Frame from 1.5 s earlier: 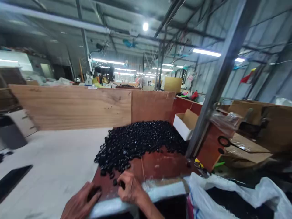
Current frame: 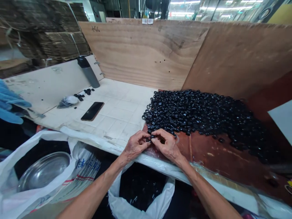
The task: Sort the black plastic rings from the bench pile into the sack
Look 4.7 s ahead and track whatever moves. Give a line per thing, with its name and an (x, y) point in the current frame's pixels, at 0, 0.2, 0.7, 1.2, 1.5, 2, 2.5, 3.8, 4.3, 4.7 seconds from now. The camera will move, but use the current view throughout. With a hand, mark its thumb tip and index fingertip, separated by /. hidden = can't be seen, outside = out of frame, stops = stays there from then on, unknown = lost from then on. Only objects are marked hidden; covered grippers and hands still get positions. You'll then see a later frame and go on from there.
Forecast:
right hand: (155, 139)/(153, 136) (155, 140)/(153, 137) (154, 140)/(151, 137) (154, 140)/(152, 137) (154, 140)/(150, 142) (154, 140)/(152, 139) (153, 140)/(153, 137) (153, 140)/(153, 141) (153, 140)/(153, 144) (153, 141)/(151, 140)

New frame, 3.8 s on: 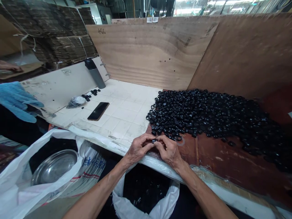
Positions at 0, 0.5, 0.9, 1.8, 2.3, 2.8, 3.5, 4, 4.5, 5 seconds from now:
black plastic ring: (154, 141) (154, 141) (153, 140) (160, 151) (166, 152) (160, 158) hidden hidden hidden hidden
left hand: (154, 144)/(156, 140) (153, 143)/(155, 139) (153, 143)/(155, 138) (158, 154)/(162, 151) (164, 153)/(168, 152) (155, 159)/(162, 155) (163, 144)/(164, 144) (164, 142)/(167, 137) (165, 143)/(167, 138) (166, 144)/(168, 139)
right hand: (157, 142)/(157, 143) (157, 142)/(157, 146) (157, 143)/(155, 141) (163, 153)/(161, 153) (167, 155)/(169, 153) (163, 154)/(162, 165) (177, 150)/(176, 146) (174, 149)/(173, 147) (168, 148)/(168, 140) (171, 145)/(171, 142)

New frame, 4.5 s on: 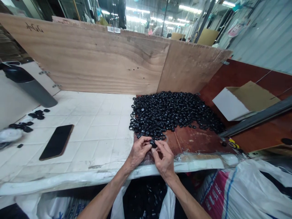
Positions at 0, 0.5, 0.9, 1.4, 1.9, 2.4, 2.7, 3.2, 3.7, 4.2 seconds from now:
black plastic ring: (152, 142) (153, 142) (155, 144) (156, 145) (157, 146) (157, 146) (156, 147) (151, 160) (149, 167) hidden
left hand: (152, 145)/(152, 140) (153, 145)/(153, 140) (153, 147)/(155, 142) (155, 149)/(157, 144) (156, 149)/(157, 144) (156, 149)/(157, 145) (157, 150)/(157, 146) (150, 165)/(152, 159) (146, 172)/(151, 165) (143, 140)/(146, 139)
right hand: (155, 148)/(154, 141) (157, 145)/(156, 142) (157, 145)/(157, 150) (158, 148)/(157, 147) (159, 150)/(158, 149) (160, 149)/(158, 150) (161, 152)/(159, 149) (155, 162)/(152, 162) (152, 163)/(152, 172) (155, 143)/(153, 141)

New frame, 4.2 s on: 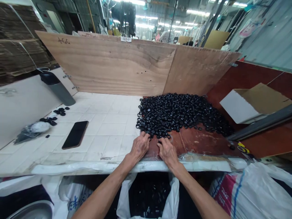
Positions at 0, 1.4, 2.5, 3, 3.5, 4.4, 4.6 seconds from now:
black plastic ring: (150, 137) (153, 147) (154, 147) (151, 167) hidden hidden hidden
black plastic ring: hidden hidden hidden hidden (146, 141) (152, 146) (152, 147)
left hand: (149, 139)/(151, 139) (152, 151)/(154, 147) (152, 150)/(155, 145) (150, 163)/(151, 161) (146, 141)/(148, 139) (149, 148)/(149, 143) (150, 148)/(149, 145)
right hand: (160, 143)/(159, 141) (157, 148)/(154, 148) (156, 152)/(157, 152) (157, 155)/(159, 161) (161, 145)/(160, 142) (153, 149)/(153, 146) (154, 150)/(154, 146)

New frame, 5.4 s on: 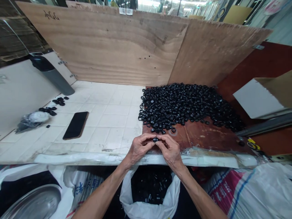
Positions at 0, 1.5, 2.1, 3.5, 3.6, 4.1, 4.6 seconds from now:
black plastic ring: (156, 139) (158, 142) (157, 141) (157, 148) (156, 149) (156, 156) hidden
left hand: (155, 143)/(157, 137) (156, 145)/(159, 140) (156, 144)/(159, 139) (155, 151)/(158, 146) (155, 152)/(158, 147) (150, 160)/(158, 154) (151, 130)/(153, 130)
right hand: (158, 141)/(157, 138) (160, 144)/(159, 143) (161, 143)/(158, 143) (160, 150)/(157, 149) (160, 148)/(157, 151) (157, 151)/(157, 160) (163, 134)/(161, 132)

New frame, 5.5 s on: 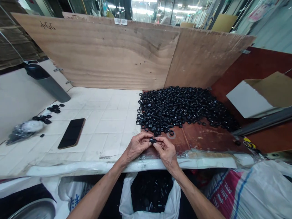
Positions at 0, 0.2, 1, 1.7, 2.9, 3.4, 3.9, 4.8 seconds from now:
black plastic ring: (152, 141) (154, 142) (154, 142) (155, 140) (157, 142) (147, 144) (151, 147) (156, 151)
left hand: (152, 143)/(153, 137) (153, 145)/(154, 139) (152, 144)/(155, 139) (154, 144)/(154, 138) (154, 146)/(157, 144) unknown

